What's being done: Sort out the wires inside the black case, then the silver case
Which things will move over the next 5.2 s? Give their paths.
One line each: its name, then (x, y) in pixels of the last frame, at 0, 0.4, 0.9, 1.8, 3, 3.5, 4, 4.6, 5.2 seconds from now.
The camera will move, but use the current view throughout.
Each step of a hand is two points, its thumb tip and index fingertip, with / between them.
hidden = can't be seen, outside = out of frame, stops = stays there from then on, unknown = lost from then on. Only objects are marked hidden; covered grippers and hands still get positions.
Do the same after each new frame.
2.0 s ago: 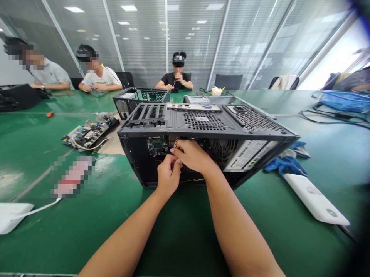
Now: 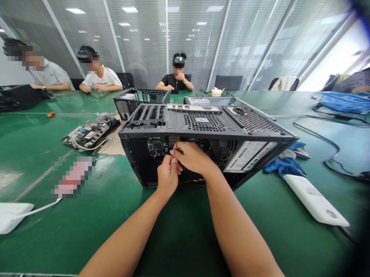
left hand: (175, 158)/(178, 164) (177, 159)/(178, 163) (176, 158)/(178, 163) (178, 159)/(178, 161) (176, 157)/(179, 162) (173, 157)/(178, 163) (182, 162)/(177, 162) (176, 159)/(178, 163) (175, 158)/(176, 162)

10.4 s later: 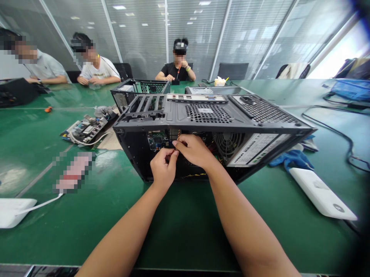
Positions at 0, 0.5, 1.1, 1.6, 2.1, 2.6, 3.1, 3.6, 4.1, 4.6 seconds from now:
left hand: (176, 151)/(175, 153) (176, 151)/(176, 153) (177, 152)/(177, 154) (176, 152)/(178, 155) (177, 152)/(178, 156) (178, 153)/(179, 157) (176, 153)/(179, 161) stops

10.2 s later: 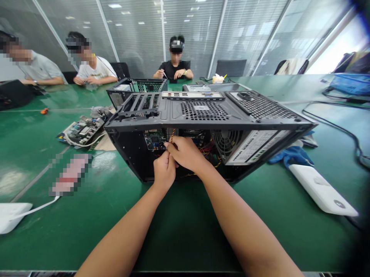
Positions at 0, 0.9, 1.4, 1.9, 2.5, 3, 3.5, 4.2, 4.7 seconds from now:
left hand: (172, 153)/(177, 160) (172, 153)/(176, 160) (172, 153)/(177, 161) (173, 153)/(178, 160) (175, 154)/(179, 162) (173, 152)/(180, 165) (170, 153)/(172, 159) (167, 150)/(173, 158) (174, 155)/(170, 151)
right hand: (166, 144)/(172, 152) (167, 144)/(173, 152) (166, 144)/(174, 152) (167, 144)/(173, 152) (167, 147)/(173, 153) (170, 144)/(177, 153) (170, 144)/(177, 153) (170, 144)/(178, 152) (173, 143)/(180, 152)

